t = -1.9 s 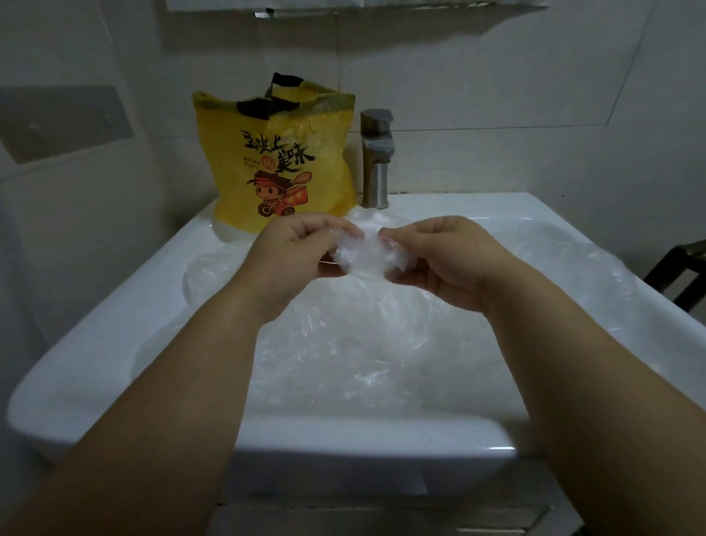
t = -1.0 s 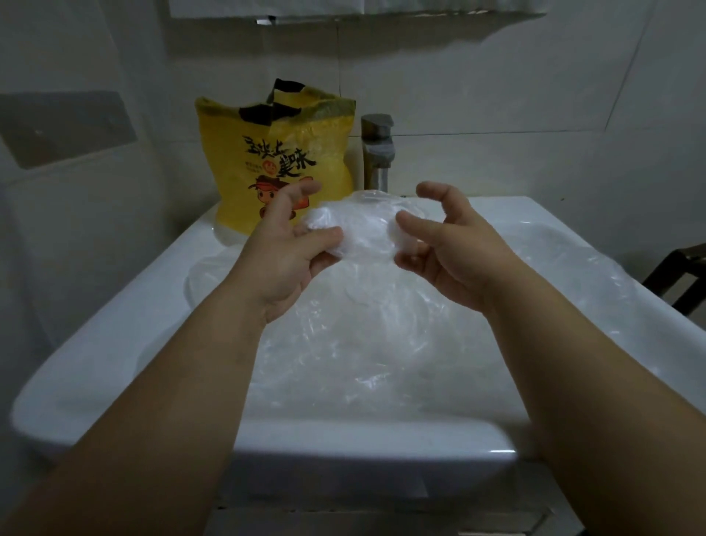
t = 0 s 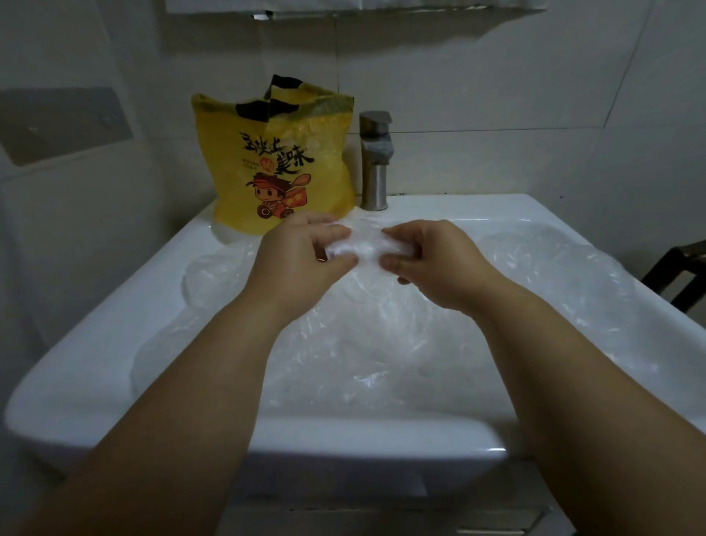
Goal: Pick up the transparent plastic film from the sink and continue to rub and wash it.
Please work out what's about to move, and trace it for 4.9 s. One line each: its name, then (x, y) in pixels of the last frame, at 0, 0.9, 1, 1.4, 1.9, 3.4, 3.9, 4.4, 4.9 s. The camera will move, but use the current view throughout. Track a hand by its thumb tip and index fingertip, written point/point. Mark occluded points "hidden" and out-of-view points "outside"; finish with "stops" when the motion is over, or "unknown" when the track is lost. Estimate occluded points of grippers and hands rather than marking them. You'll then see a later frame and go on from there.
transparent plastic film: (367, 243) (322, 223) (321, 219) (343, 234) (367, 240) (368, 240) (370, 244) (367, 234) (372, 236)
left hand: (354, 249)/(347, 220) (389, 215)/(389, 257) (363, 212)/(396, 233) (330, 200)/(329, 200) (349, 219)/(354, 229) (347, 230)/(346, 226) (347, 243)/(359, 242) (344, 235)/(357, 223) (350, 231)/(352, 223)
right hand: (379, 250)/(375, 220) (350, 242)/(344, 269) (349, 242)/(344, 270) (365, 237)/(360, 259) (387, 229)/(379, 244) (388, 232)/(380, 235) (392, 253)/(384, 240) (395, 233)/(385, 226) (391, 237)/(386, 228)

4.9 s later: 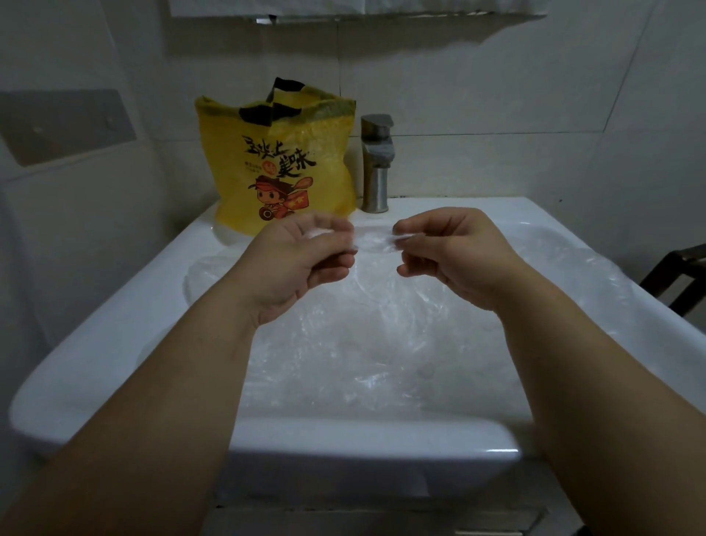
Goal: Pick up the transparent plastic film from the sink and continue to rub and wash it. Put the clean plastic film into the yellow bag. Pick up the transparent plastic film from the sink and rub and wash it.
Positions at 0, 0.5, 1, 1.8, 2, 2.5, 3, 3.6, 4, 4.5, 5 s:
transparent plastic film: (373, 239) (361, 252) (345, 221) (327, 166) (302, 118) (275, 89) hidden hidden hidden hidden hidden
transparent plastic film: hidden hidden hidden hidden hidden hidden hidden (316, 270) (368, 230) (380, 251) (360, 253)
left hand: (352, 233)/(354, 226) (364, 256)/(361, 249) (364, 204)/(375, 220) (299, 149)/(311, 158) (271, 113)/(287, 115) (275, 76)/(265, 56) (256, 45)/(269, 56) (319, 231)/(315, 232) (338, 215)/(333, 222) (353, 251)/(337, 216) (340, 230)/(356, 217)
right hand: (392, 240)/(387, 231) (370, 261)/(376, 279) (360, 237)/(368, 273) (357, 164)/(356, 195) (340, 111)/(336, 142) (320, 61)/(320, 92) (327, 106)/(333, 127) (317, 309)/(328, 291) (409, 212)/(399, 223) (417, 213)/(428, 210) (355, 262)/(367, 234)

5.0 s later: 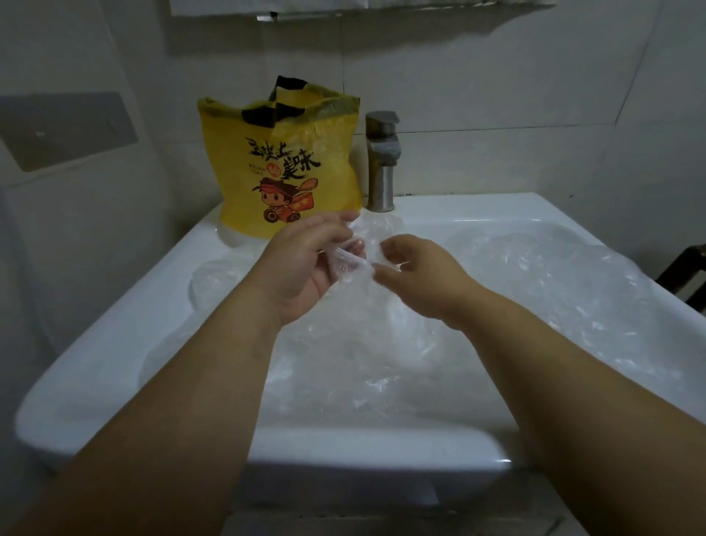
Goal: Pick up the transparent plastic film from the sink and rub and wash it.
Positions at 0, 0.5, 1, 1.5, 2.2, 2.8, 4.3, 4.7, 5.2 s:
transparent plastic film: (367, 254) (384, 262) (368, 252) (390, 259) (385, 277) (390, 278) (375, 246) (371, 253) (370, 247)
left hand: (347, 231)/(362, 218) (358, 258)/(360, 244) (328, 204)/(341, 206) (344, 280)/(329, 249) (363, 222)/(394, 268) (344, 275)/(356, 280) (307, 205)/(311, 184) (319, 261)/(316, 216) (308, 227)/(314, 226)
right hand: (362, 263)/(374, 234) (405, 235)/(397, 236) (419, 210)/(411, 231) (435, 203)/(423, 203) (388, 222)/(379, 232) (416, 200)/(401, 210) (437, 210)/(440, 185) (414, 257)/(420, 218) (429, 211)/(424, 210)

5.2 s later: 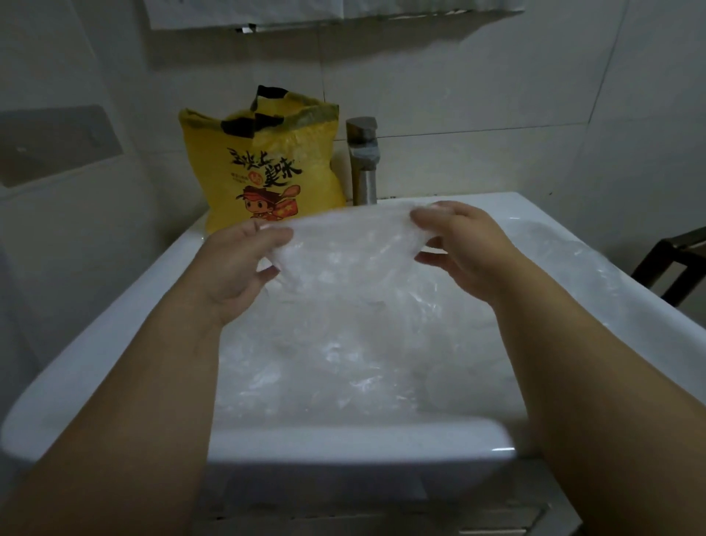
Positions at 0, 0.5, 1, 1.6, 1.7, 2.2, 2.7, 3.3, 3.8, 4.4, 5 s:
transparent plastic film: (351, 250) (357, 232) (342, 214) (329, 235) (329, 236) (310, 224) (304, 235) (306, 248) (346, 259) (354, 263) (331, 238)
left hand: (290, 232)/(296, 231) (297, 200)/(331, 230) (287, 233)/(279, 221) (279, 230)/(289, 210) (277, 231)/(288, 210) (370, 237)/(382, 253) (278, 206)/(292, 201) (303, 251)/(314, 246) (346, 269)/(372, 246) (336, 238)/(353, 236) (319, 222)/(329, 215)
right hand: (407, 213)/(402, 212) (431, 193)/(423, 198) (405, 217)/(404, 219) (377, 261)/(374, 272) (378, 259)/(372, 274) (345, 261)/(337, 270) (339, 272)/(340, 287) (311, 286)/(296, 279) (341, 240)/(347, 258) (341, 249)/(364, 219) (330, 249)/(333, 255)

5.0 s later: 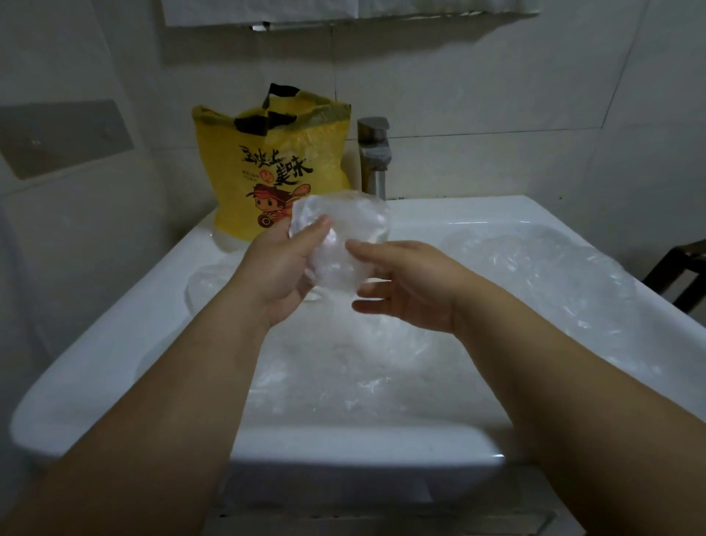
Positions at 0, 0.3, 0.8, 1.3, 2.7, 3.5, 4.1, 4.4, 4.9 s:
transparent plastic film: (342, 238) (360, 240) (365, 250) (363, 250) (363, 243) (313, 229) (352, 241) (359, 242) (364, 251)
left hand: (330, 221)/(340, 214) (336, 233)/(347, 229) (333, 246)/(343, 234) (324, 245)/(342, 248) (343, 245)/(346, 251) (363, 223)/(396, 243) (337, 223)/(339, 239) (333, 239)/(348, 229) (352, 237)/(349, 255)
right hand: (341, 249)/(343, 254) (375, 240)/(364, 238) (392, 251)/(380, 235) (396, 223)/(369, 230) (381, 243)/(382, 248) (341, 253)/(338, 280) (375, 243)/(365, 253) (386, 241)/(371, 233) (394, 244)/(384, 244)

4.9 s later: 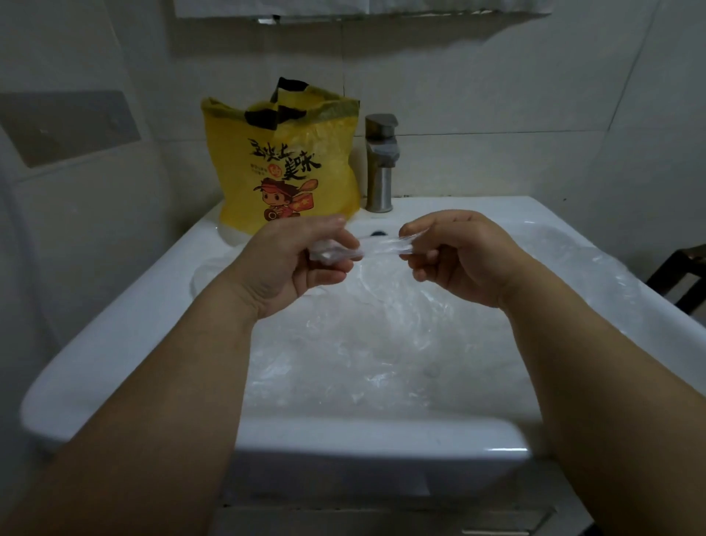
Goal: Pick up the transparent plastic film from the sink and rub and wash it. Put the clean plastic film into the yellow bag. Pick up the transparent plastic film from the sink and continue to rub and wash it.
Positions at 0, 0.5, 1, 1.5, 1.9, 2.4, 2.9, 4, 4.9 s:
transparent plastic film: (373, 246) (374, 241) (361, 235) (324, 227) (347, 242) (356, 241) (282, 79) hidden hidden
left hand: (363, 232)/(359, 249) (354, 227)/(355, 235) (345, 232)/(341, 216) (376, 221)/(399, 250) (338, 208)/(333, 228) (329, 217)/(328, 225) (243, 49)/(243, 46) (338, 309)/(338, 257) (335, 244)/(313, 201)
right hand: (402, 240)/(393, 240) (395, 244)/(389, 228) (385, 250)/(381, 252) (349, 257)/(340, 269) (366, 256)/(364, 267) (384, 251)/(383, 259) (366, 103)/(355, 103) (352, 249)/(345, 248) (383, 262)/(360, 224)

